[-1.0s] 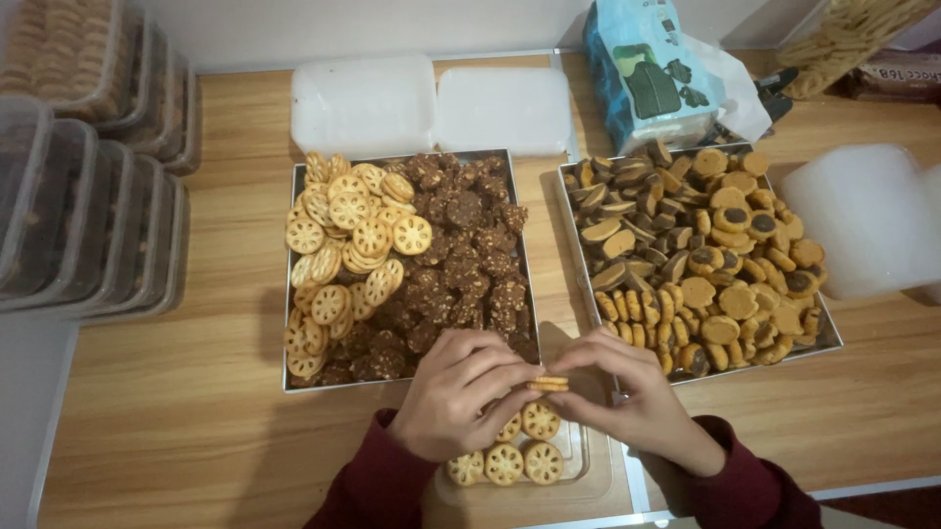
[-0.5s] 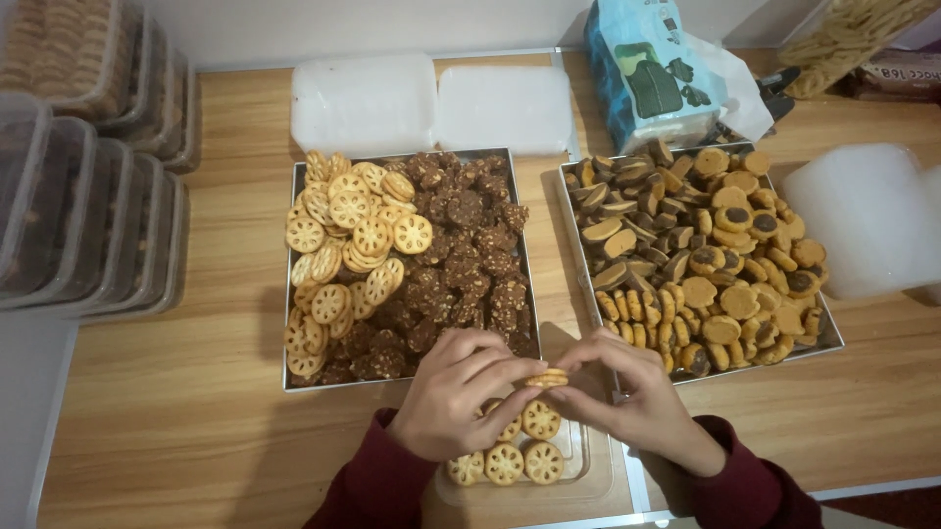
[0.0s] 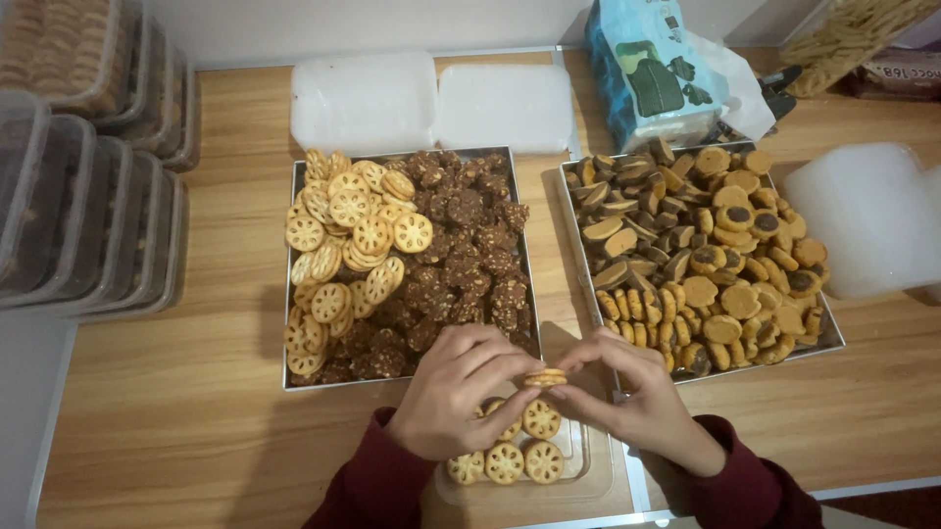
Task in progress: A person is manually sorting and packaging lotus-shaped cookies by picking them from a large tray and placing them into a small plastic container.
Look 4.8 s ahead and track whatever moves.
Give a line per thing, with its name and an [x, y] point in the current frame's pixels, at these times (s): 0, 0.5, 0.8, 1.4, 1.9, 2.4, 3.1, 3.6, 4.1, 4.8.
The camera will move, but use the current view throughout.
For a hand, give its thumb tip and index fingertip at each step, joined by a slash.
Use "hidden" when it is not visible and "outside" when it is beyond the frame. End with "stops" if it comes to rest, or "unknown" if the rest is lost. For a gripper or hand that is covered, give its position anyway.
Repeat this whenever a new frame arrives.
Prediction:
round lotus-shaped sandwich cookie: [545, 378] [542, 378] [541, 382] [536, 382] [532, 385] [516, 392] [465, 464] [460, 472] stops
left hand: [537, 392]/[536, 365] [534, 390]/[535, 366] [530, 389]/[532, 368] [520, 383]/[523, 357] [519, 377]/[526, 356] [459, 344]/[462, 329] [435, 332]/[444, 319] [432, 334]/[444, 322] [417, 323]/[420, 314] [276, 292]/[272, 274]
right hand: [554, 395]/[556, 371] [552, 395]/[551, 371] [553, 392]/[550, 368] [537, 414]/[544, 357] [525, 410]/[535, 361] [514, 422]/[514, 365] [477, 488]/[454, 439] [475, 488]/[447, 450] [472, 496]/[442, 454] [479, 482]/[465, 437]

